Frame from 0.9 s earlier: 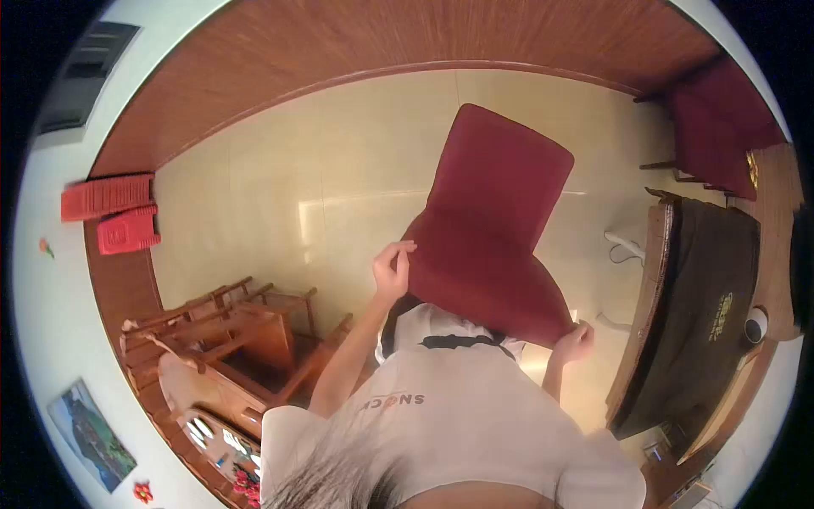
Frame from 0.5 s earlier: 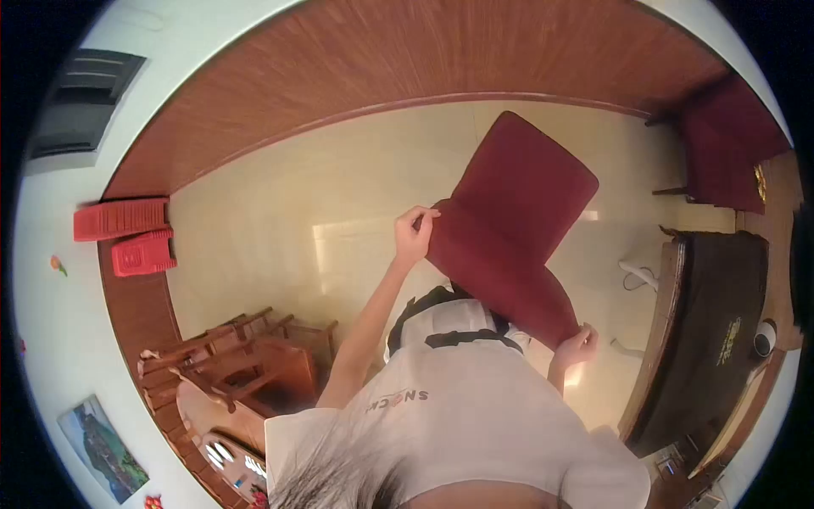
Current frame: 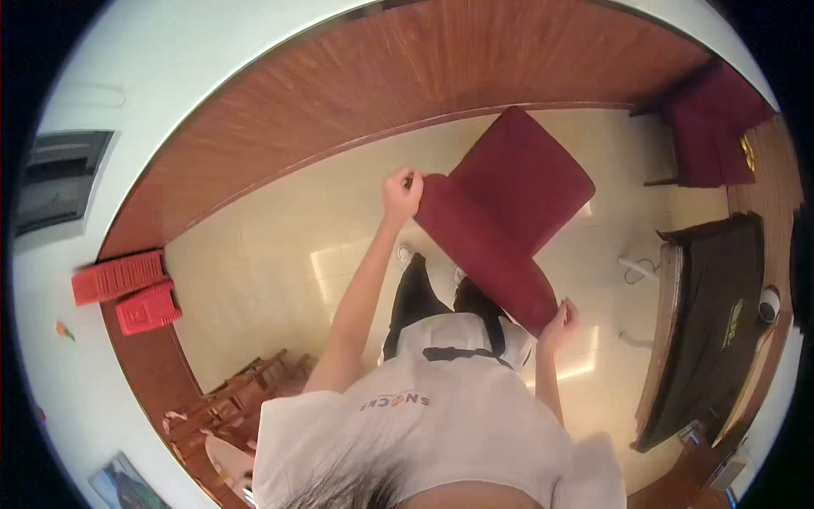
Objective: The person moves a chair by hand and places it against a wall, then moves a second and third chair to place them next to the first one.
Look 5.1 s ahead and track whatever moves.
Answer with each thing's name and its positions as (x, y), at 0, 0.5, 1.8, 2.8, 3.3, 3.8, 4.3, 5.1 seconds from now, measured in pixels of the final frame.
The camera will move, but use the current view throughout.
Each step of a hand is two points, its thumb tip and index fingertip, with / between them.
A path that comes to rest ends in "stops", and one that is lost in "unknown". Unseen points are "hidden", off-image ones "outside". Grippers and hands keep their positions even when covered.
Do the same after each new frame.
burgundy upholstered chair: (500, 214) (500, 177) (460, 218) (461, 166) (460, 112) (455, 103) (458, 87) (498, 119)
left hand: (417, 172)/(421, 174) (456, 134)/(419, 109) (422, 279)/(419, 269) (422, 203)/(422, 198) (426, 129)/(424, 121) (403, 131)/(402, 122) (408, 109)/(408, 102) (453, 132)/(453, 126)
right hand: (564, 304)/(565, 297) (533, 246)/(533, 241) (402, 155)/(400, 151) (434, 96)/(435, 96) (442, 56)/(445, 54) (430, 56)/(432, 47) (444, 45)/(449, 36) (494, 61)/(534, 75)

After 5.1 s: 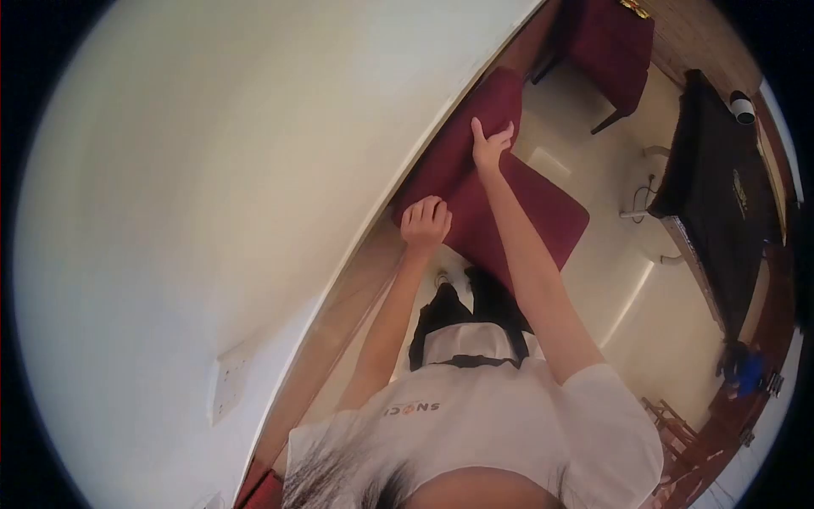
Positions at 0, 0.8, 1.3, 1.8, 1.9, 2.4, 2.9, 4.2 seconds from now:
burgundy upholstered chair: (483, 185) (494, 192) (496, 164) (520, 114) (531, 106) (573, 124) (574, 57) (708, 207)
left hand: (443, 209)/(443, 204) (421, 234)/(421, 230) (426, 225)/(428, 219) (465, 144)/(464, 140) (481, 126)/(480, 124) (489, 153)/(492, 147) (498, 70)/(501, 62) (696, 231)/(697, 225)
right hand: (472, 120)/(512, 124) (454, 149)/(483, 141) (465, 130)/(498, 117) (496, 96)/(514, 96) (497, 96)/(514, 95) (511, 74)/(526, 82) (510, 19)/(538, 37) (700, 358)/(702, 361)

